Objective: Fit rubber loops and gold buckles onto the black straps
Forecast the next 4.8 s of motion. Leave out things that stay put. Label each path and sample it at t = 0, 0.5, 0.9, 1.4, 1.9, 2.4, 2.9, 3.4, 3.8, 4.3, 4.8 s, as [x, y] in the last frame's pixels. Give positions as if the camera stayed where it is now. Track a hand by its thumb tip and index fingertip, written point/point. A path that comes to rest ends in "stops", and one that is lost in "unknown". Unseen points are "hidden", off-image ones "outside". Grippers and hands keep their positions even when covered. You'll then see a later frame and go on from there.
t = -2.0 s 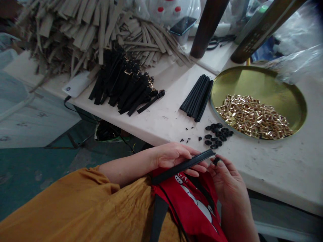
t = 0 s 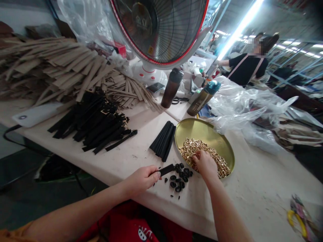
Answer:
black strap: [159, 173] [154, 184] [158, 177] [156, 176] [159, 178] [157, 192] [161, 198] [164, 192] [164, 197] [159, 207] [157, 181]
gold buckle: hidden [194, 158] [167, 182] [165, 181] [167, 183] [161, 190] [161, 195] [164, 193] [167, 196] hidden hidden
left hand: [161, 173]/[159, 181] [160, 189]/[158, 192] [165, 185]/[163, 183] [164, 184]/[163, 184] [164, 182]/[162, 185] [160, 201]/[162, 199] [164, 201]/[158, 205] [165, 200]/[163, 203] [168, 211]/[163, 210] [163, 213]/[163, 208] [163, 185]/[160, 189]
right hand: [196, 156]/[198, 154] [193, 157]/[192, 159] [164, 187]/[163, 181] [164, 190]/[162, 176] [168, 184]/[170, 178] [163, 195]/[164, 192] [166, 202]/[166, 206] [168, 195]/[167, 196] [169, 196]/[170, 197] [171, 212]/[164, 210] [181, 175]/[183, 177]

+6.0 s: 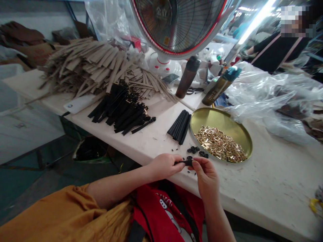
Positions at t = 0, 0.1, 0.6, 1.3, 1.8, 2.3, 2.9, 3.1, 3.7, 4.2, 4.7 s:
black strap: [180, 162] [181, 161] [182, 158] [182, 165] [175, 166] [182, 167] [178, 168] [177, 170] [177, 178] [178, 172] [178, 177]
gold buckle: hidden hidden hidden [180, 166] [180, 167] [187, 170] [196, 173] [194, 174] [194, 183] [196, 178] [195, 183]
left hand: [186, 165]/[182, 170] [187, 164]/[184, 170] [187, 159]/[187, 163] [179, 168]/[186, 156] [182, 171]/[181, 161] [180, 170]/[180, 169] [179, 174]/[180, 170] [178, 173]/[178, 170] [176, 177]/[181, 178] [180, 175]/[174, 180] [180, 182]/[173, 187]
right hand: [194, 161]/[194, 159] [194, 160]/[193, 158] [194, 159]/[196, 156] [186, 166]/[186, 166] [187, 170]/[181, 169] [196, 167]/[190, 167] [184, 168]/[187, 168] [182, 170]/[183, 170] [183, 178]/[181, 180] [186, 170]/[185, 171] [184, 176]/[184, 179]

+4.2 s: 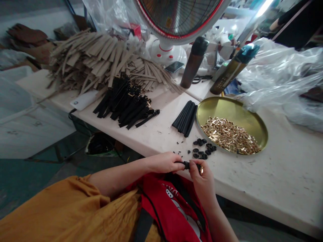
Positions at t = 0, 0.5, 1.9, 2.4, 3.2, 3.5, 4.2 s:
black strap: [183, 164] [183, 169] [183, 167] [185, 173] [185, 168] [185, 169] [183, 171]
gold buckle: [201, 170] [201, 174] [203, 172] [203, 180] [202, 172] [199, 172] [197, 177]
left hand: [185, 168]/[179, 173] [184, 174]/[178, 179] [186, 174]/[182, 176] [188, 173]/[182, 181] [186, 171]/[178, 177] [186, 173]/[181, 180] [184, 179]/[179, 185]
right hand: [191, 163]/[190, 164] [189, 168]/[189, 171] [193, 164]/[191, 164] [192, 171]/[188, 167] [192, 168]/[191, 168] [191, 168]/[190, 170] [188, 173]/[185, 169]

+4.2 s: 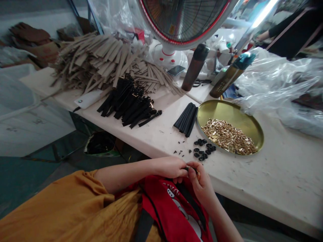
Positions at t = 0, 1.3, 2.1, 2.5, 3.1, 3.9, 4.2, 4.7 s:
black strap: [186, 169] hidden [162, 136] stops
gold buckle: [198, 175] [179, 136] stops
black strap: hidden [189, 120] [179, 153] [177, 153] [175, 163] [190, 153] [188, 151] [190, 155]
black rubber loop: hidden hidden hidden hidden [212, 151] [208, 150] [202, 150] [202, 156]
left hand: [188, 175]/[183, 181] [191, 125]/[194, 125] [191, 145]/[196, 146] [189, 147]/[195, 147] [186, 157]/[193, 156] [194, 154]/[193, 157] [189, 152]/[190, 154] [188, 157]/[187, 158]
right hand: [191, 170]/[188, 166] [199, 151]/[197, 146] [225, 143]/[225, 143] [218, 146]/[217, 147] [210, 151]/[212, 154] [209, 152]/[208, 150] [209, 151]/[205, 147] [205, 156]/[203, 153]

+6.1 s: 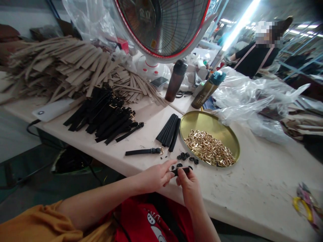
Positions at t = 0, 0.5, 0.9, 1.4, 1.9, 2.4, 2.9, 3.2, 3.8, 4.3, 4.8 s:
black strap: [174, 173] [168, 159] [153, 184] [167, 168] [163, 169] [166, 172] [166, 184] [171, 182] [171, 183] stops
gold buckle: hidden hidden hidden [183, 161] [172, 174] [177, 175] [176, 180] [171, 184] [173, 185] [170, 184] [167, 182]
left hand: [173, 174]/[178, 162] [170, 158]/[172, 155] [163, 178]/[170, 161] [166, 170]/[166, 171] [169, 173]/[168, 174] [169, 174]/[168, 180] [169, 187]/[167, 191] [172, 186]/[170, 189] stops
right hand: [180, 170]/[179, 175] [198, 143]/[196, 144] [201, 144]/[197, 143] [184, 164]/[185, 164] [173, 178]/[172, 172] [179, 175]/[179, 170] [178, 181]/[179, 176] [176, 182]/[174, 188] [178, 179]/[174, 186] [174, 183]/[175, 186] [170, 184]/[171, 183]

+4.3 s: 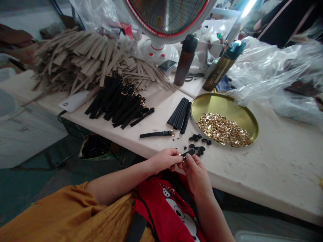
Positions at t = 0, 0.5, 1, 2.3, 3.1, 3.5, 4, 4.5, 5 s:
gold buckle: [183, 157] [180, 156] [179, 156] [181, 153] [192, 150] [189, 151] [184, 151] [180, 152] [188, 161]
black rubber loop: hidden hidden hidden hidden [210, 147] [199, 153] [189, 157] [185, 153] hidden
left hand: [185, 159]/[181, 162] [186, 159]/[182, 161] [183, 160]/[181, 162] [188, 160]/[186, 155] [185, 153]/[186, 156] [188, 156]/[189, 157] [187, 159]/[187, 164] [182, 157]/[182, 152] [184, 163]/[181, 161]
right hand: [187, 155]/[188, 159] [183, 156]/[184, 157] [184, 157]/[185, 161] [190, 162]/[185, 164] [207, 147]/[211, 148] [202, 152]/[200, 154] [191, 156]/[192, 155] [199, 153]/[191, 154] [186, 163]/[184, 164]

